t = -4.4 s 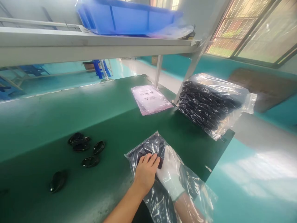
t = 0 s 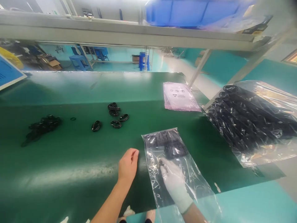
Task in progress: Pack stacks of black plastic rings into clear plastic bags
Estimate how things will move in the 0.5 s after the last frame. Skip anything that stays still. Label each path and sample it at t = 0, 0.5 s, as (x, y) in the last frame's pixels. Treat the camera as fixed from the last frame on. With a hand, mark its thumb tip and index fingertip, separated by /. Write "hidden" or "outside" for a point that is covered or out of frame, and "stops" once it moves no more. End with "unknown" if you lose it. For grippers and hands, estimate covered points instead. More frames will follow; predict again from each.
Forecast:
left hand: (139, 155)/(140, 157) (163, 141)/(167, 140)
right hand: (165, 166)/(163, 159) (170, 157)/(176, 148)

